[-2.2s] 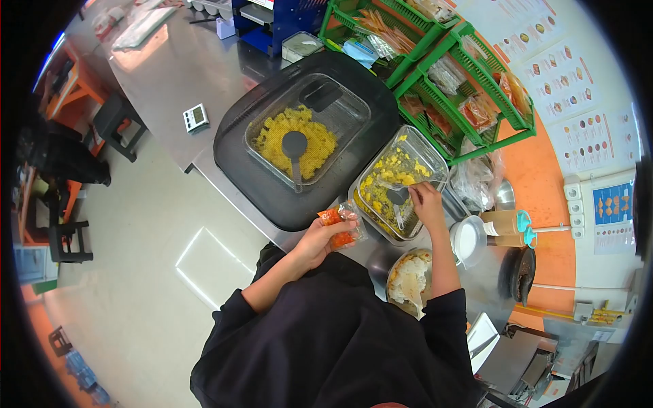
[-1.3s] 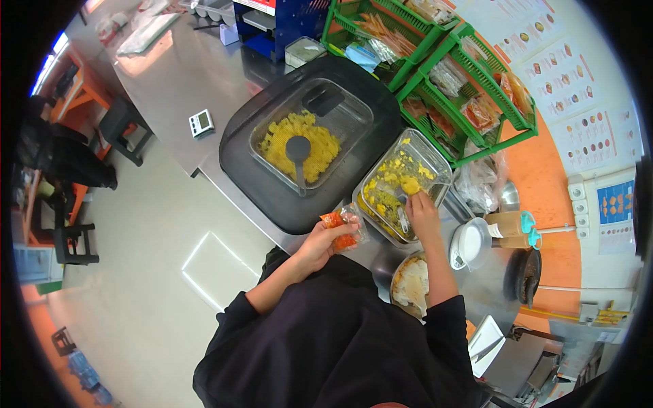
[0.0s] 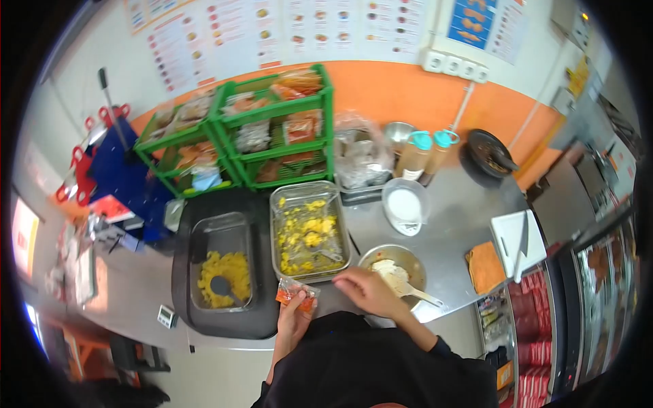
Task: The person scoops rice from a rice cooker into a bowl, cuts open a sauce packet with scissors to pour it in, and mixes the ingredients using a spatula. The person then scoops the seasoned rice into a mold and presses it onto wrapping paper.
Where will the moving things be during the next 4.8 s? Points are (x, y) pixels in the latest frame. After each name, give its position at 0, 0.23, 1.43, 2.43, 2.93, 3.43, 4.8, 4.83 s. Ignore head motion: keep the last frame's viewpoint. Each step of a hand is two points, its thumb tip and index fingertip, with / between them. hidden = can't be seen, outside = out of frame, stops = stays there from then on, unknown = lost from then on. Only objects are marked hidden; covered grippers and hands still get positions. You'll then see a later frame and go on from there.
clear packet of orange-red sauce: (297, 296) (308, 295) (167, 277) outside outside outside hidden hidden
left hand: (301, 293)/(297, 287) (316, 294)/(310, 285) (174, 273)/(171, 270) outside outside unknown
right hand: (338, 283)/(340, 280) (334, 296)/(334, 293) (201, 219)/(199, 204) outside outside unknown

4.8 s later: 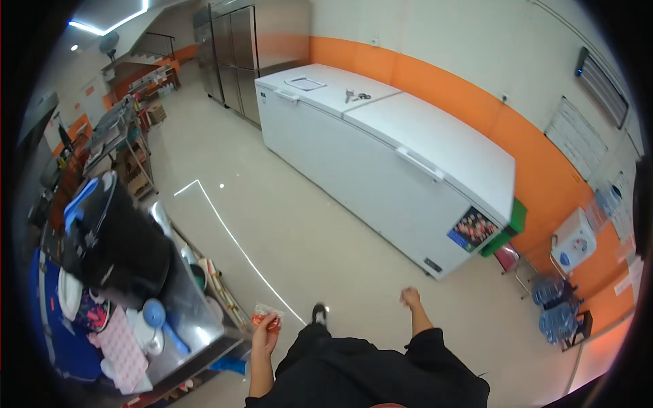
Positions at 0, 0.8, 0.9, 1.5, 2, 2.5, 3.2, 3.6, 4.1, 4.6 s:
clear packet of orange-red sauce: (267, 318) (303, 147) (301, 145) (320, 205) (317, 291) outside hidden hidden hidden hidden
black-handled scissors: (362, 97) (362, 97) (363, 95) (354, 99) (333, 119) (261, 366) hidden hidden hidden hidden
left hand: (273, 314)/(269, 312) (303, 144)/(301, 145) (300, 142)/(298, 144) (315, 202)/(315, 206) (306, 295)/(305, 298) outside unknown
right hand: (400, 291)/(400, 294) (370, 101)/(368, 98) (366, 97)/(365, 93) (352, 103)/(352, 99) (328, 127)/(334, 129) (267, 363)/(251, 354) unknown

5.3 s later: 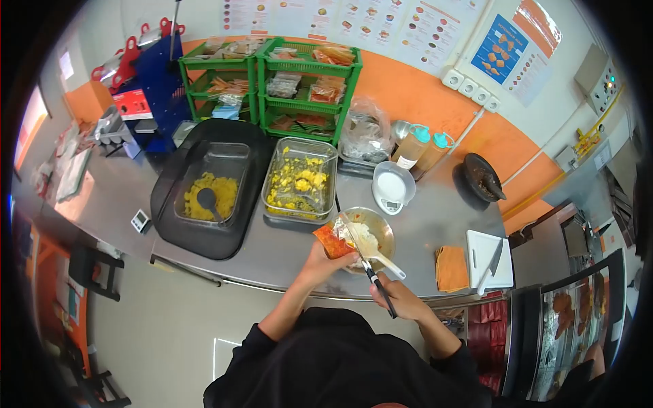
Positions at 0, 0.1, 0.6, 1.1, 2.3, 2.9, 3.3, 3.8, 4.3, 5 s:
clear packet of orange-red sauce: (337, 238) (339, 229) (344, 221) (349, 223) (347, 227) (345, 227) (344, 226) (344, 227) (344, 228) (293, 241)
black-handled scissors: (370, 271) (371, 261) (379, 249) (381, 246) (379, 246) (375, 247) (374, 245) (373, 244) (373, 245) (404, 234)
left hand: (356, 256)/(351, 233) (357, 245)/(350, 222) (363, 235)/(353, 212) (366, 235)/(354, 212) (364, 240)/(353, 216) stops
right hand: (367, 287)/(377, 289) (367, 273)/(375, 277) (376, 259)/(388, 267) (381, 252)/(390, 264) (378, 251)/(388, 267) (375, 253)/(386, 266) (374, 252)/(384, 266) (372, 249)/(383, 263) (370, 250)/(382, 263) (406, 246)/(410, 237)

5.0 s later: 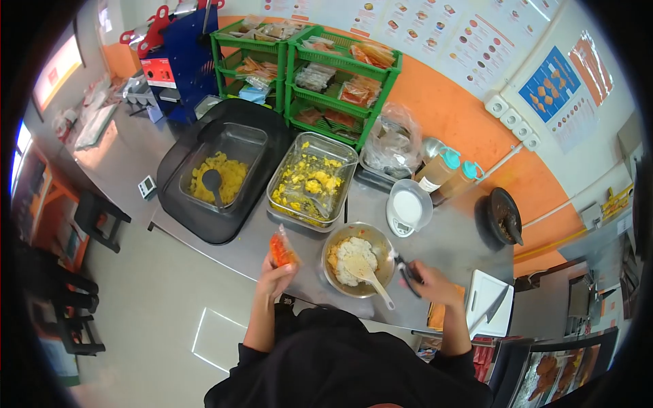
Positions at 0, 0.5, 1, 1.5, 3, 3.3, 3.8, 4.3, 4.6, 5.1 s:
clear packet of orange-red sauce: (283, 250) (313, 283) (362, 301) (366, 278) (356, 257) (364, 258) (370, 267) (365, 259) stops
black-handled scissors: (404, 267) (398, 247) stops
left hand: (291, 268)/(287, 241) (313, 298)/(320, 271) (349, 309)/(364, 296) (360, 281)/(360, 275) (342, 263)/(338, 264) (350, 265)/(348, 265) (354, 258)/(353, 258) (366, 267)/(366, 271) (354, 259)/(358, 269) (357, 258)/(358, 269)
right hand: (402, 281)/(409, 272) (403, 260)/(409, 250) (380, 303)/(380, 300) (380, 275)/(385, 273) (430, 252)/(429, 252) (417, 256)/(415, 257) (381, 280)/(377, 274) (370, 269)/(365, 271) (373, 261)/(367, 267) (371, 263)/(369, 271)

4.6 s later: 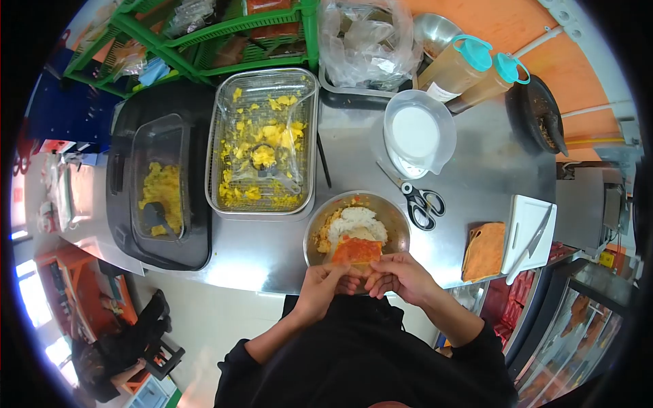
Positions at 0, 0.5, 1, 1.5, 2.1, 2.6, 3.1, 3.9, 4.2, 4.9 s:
clear packet of orange-red sauce: (357, 254) (361, 254) (364, 264) (363, 268) (362, 270) (364, 265) (357, 275) (428, 209) (429, 212) (429, 219)
left hand: (347, 265)/(357, 272) (350, 264)/(355, 275) (358, 273)/(357, 283) (350, 263)/(349, 280) (344, 262)/(348, 279) (349, 255)/(348, 277) (316, 280)/(334, 289) (299, 308)/(308, 303) (309, 306)/(317, 301) (298, 294)/(305, 290)
right hand: (373, 263)/(367, 271) (370, 268)/(370, 279) (369, 272)/(366, 275) (375, 264)/(369, 276) (375, 256)/(372, 271) (379, 254)/(377, 267) (382, 275)/(381, 272) (437, 217)/(436, 218) (433, 223)/(437, 223) (437, 229)/(443, 230)

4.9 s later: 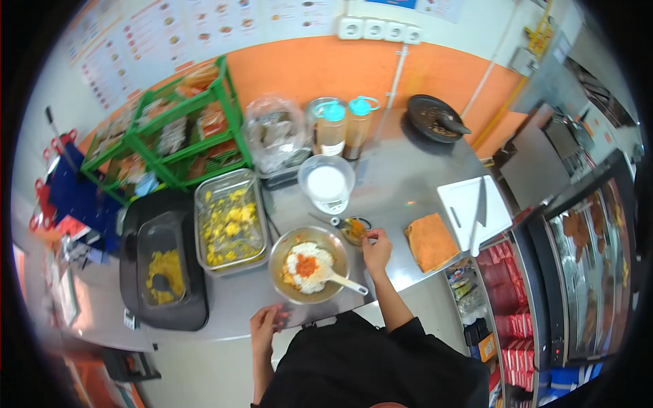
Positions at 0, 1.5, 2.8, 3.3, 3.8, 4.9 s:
steel mixing bowl of rice: (309, 264) (307, 261) (312, 267) (313, 268) (319, 280) (315, 273)
white rice spatula: (333, 276) (323, 269) (330, 274) (339, 256) (320, 243) (341, 283)
left hand: (272, 306)/(278, 307) (292, 294)/(276, 287) (319, 304)/(293, 301) (316, 305)/(288, 300) (301, 311)/(278, 291) (314, 309)/(288, 306)
right hand: (364, 235)/(370, 234) (335, 287)/(335, 270) (342, 291)/(335, 283) (352, 265)/(345, 259) (332, 240)/(325, 241) (345, 295)/(339, 289)

